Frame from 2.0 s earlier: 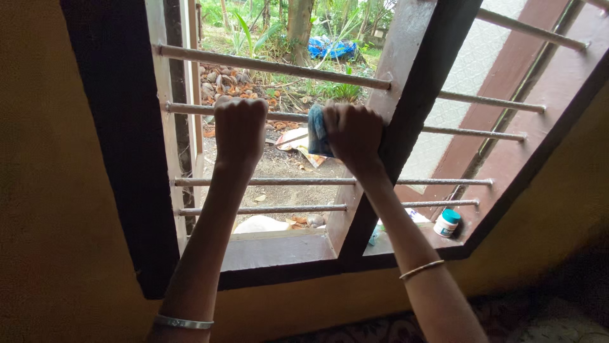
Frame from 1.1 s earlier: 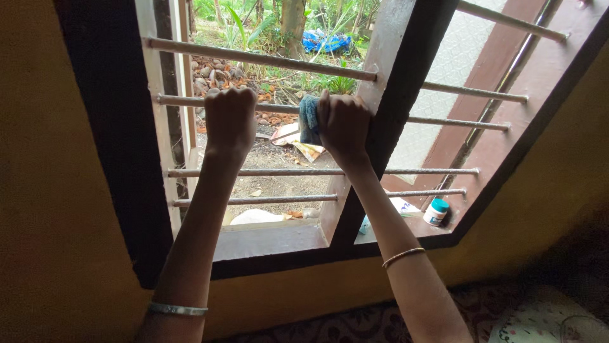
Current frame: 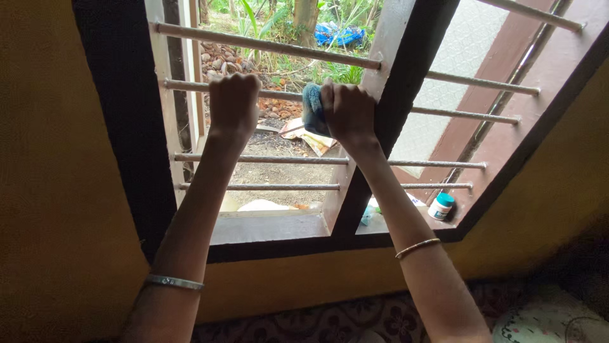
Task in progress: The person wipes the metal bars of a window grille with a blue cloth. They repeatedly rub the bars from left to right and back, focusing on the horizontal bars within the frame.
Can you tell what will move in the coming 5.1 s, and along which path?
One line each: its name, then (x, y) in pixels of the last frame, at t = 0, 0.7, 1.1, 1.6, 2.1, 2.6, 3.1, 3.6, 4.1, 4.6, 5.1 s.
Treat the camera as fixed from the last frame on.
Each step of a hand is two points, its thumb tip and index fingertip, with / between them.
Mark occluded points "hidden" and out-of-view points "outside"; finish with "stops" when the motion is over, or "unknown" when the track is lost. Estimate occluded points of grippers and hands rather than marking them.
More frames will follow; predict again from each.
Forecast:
blue cloth: (317, 111) (295, 111) (316, 112) (312, 111) (272, 104) (314, 113) (312, 114) (274, 110) (307, 111) (304, 110) (314, 112)
left hand: (256, 97)/(250, 101) (253, 87)/(251, 100) (247, 94)/(245, 100) (252, 83)/(248, 99) (250, 99)/(247, 100) (248, 92)/(248, 103) (251, 86)/(249, 104) (250, 92)/(248, 104) (254, 86)/(249, 102) (249, 95)/(248, 104) (249, 87)/(251, 103)
right hand: (326, 79)/(333, 105) (298, 103)/(304, 97) (314, 96)/(329, 103) (313, 94)/(317, 96) (278, 93)/(287, 84) (321, 93)/(329, 88) (319, 84)/(328, 108) (283, 85)/(287, 96) (312, 93)/(317, 98) (307, 89)/(316, 102) (322, 85)/(327, 104)

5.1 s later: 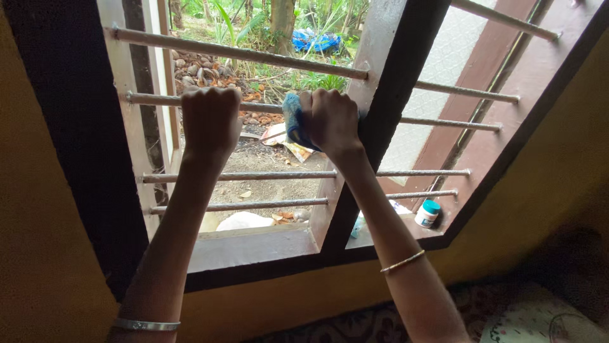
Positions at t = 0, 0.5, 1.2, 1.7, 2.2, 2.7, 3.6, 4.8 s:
blue cloth: (298, 121) (265, 120) (247, 123) (298, 122) (246, 124) (296, 119) (248, 115) (293, 116)
left hand: (226, 97)/(229, 115) (227, 99)/(226, 116) (236, 94)/(230, 115) (223, 96)/(230, 112) (236, 88)/(231, 102) (229, 93)/(232, 107) (234, 95)/(226, 114) (227, 97)/(231, 110)
right hand: (305, 93)/(312, 113) (268, 117)/(283, 111) (253, 94)/(265, 117) (303, 93)/(314, 111) (254, 99)/(266, 116) (309, 89)/(311, 97) (259, 89)/(266, 103) (306, 95)/(314, 100)

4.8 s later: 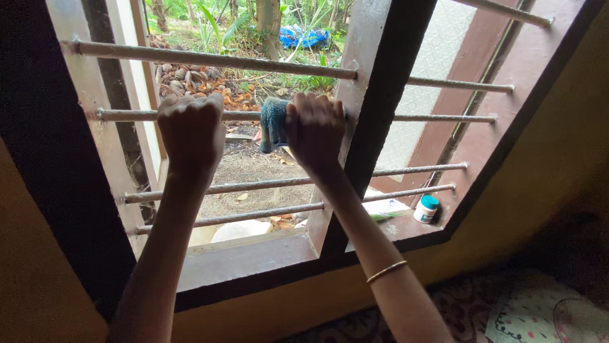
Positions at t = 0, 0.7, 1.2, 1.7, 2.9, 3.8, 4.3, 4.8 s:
blue cloth: (277, 124) (233, 130) (284, 129) (270, 127) (269, 123) (278, 128) (265, 126) (261, 125)
left hand: (206, 106)/(211, 120) (226, 108)/(209, 125) (202, 108)/(207, 126) (214, 100)/(214, 122) (209, 102)/(209, 121) stops
right hand: (290, 101)/(299, 106) (230, 104)/(248, 118) (298, 107)/(303, 103) (273, 119)/(276, 113) (277, 102)/(285, 121) (286, 112)/(297, 120) (266, 114)/(285, 117) (267, 114)/(285, 115)

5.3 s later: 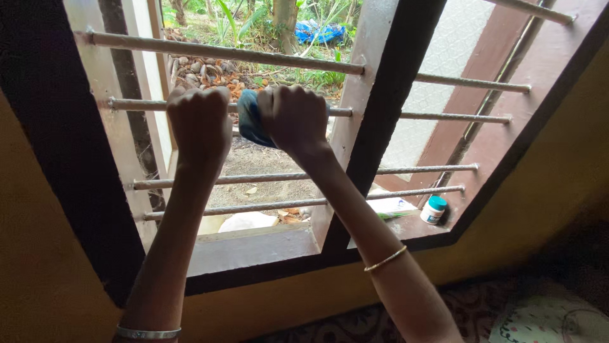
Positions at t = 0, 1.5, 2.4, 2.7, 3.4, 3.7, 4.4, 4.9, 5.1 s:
blue cloth: (253, 119) (287, 116) (251, 119) (291, 118) (256, 115) (216, 109) (252, 126) (191, 119) (189, 117)
left hand: (210, 99)/(219, 114) (217, 98)/(217, 115) (236, 98)/(223, 117) (221, 123)/(229, 106) (279, 122)/(279, 94) (239, 111)/(239, 100) (295, 115)/(284, 102) (185, 121)/(178, 100) (180, 123)/(166, 102)
right hand: (265, 89)/(276, 111) (282, 107)/(304, 111) (263, 102)/(276, 100) (309, 105)/(312, 99) (300, 92)/(306, 106) (300, 94)/(306, 110) stops

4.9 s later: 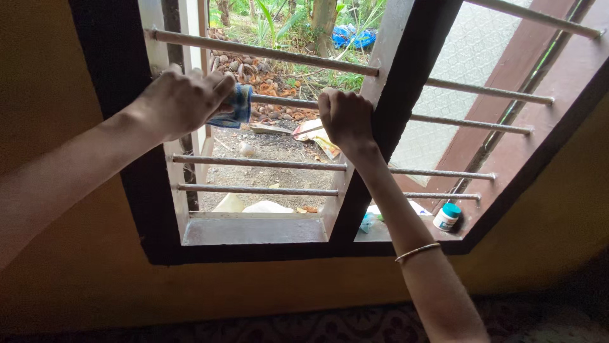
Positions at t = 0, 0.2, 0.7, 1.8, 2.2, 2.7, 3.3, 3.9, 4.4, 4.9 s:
blue cloth: (226, 106) (225, 105) (289, 117) (280, 116) (230, 111) (297, 117) (235, 109) (260, 111) (237, 112) (275, 118)
left hand: (221, 107)/(217, 89) (217, 109)/(208, 90) (281, 106)/(290, 92) (269, 107)/(282, 90) (215, 104)/(216, 86) (292, 105)/(301, 86) (218, 103)/(221, 89) (249, 99)/(264, 72) (224, 104)/(230, 87) (274, 109)/(280, 96)

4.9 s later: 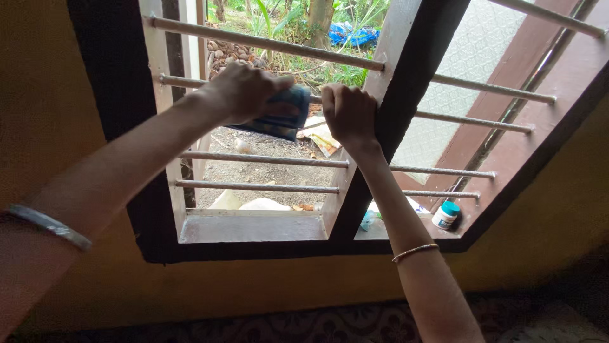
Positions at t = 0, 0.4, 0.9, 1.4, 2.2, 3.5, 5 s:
blue cloth: (280, 112) (239, 106) (298, 112) (240, 101) (261, 100) (231, 102) (284, 112)
left hand: (279, 103)/(285, 89) (239, 105)/(234, 82) (300, 111)/(300, 87) (243, 107)/(230, 80) (252, 107)/(255, 79) (233, 101)/(237, 78) (279, 109)/(296, 86)

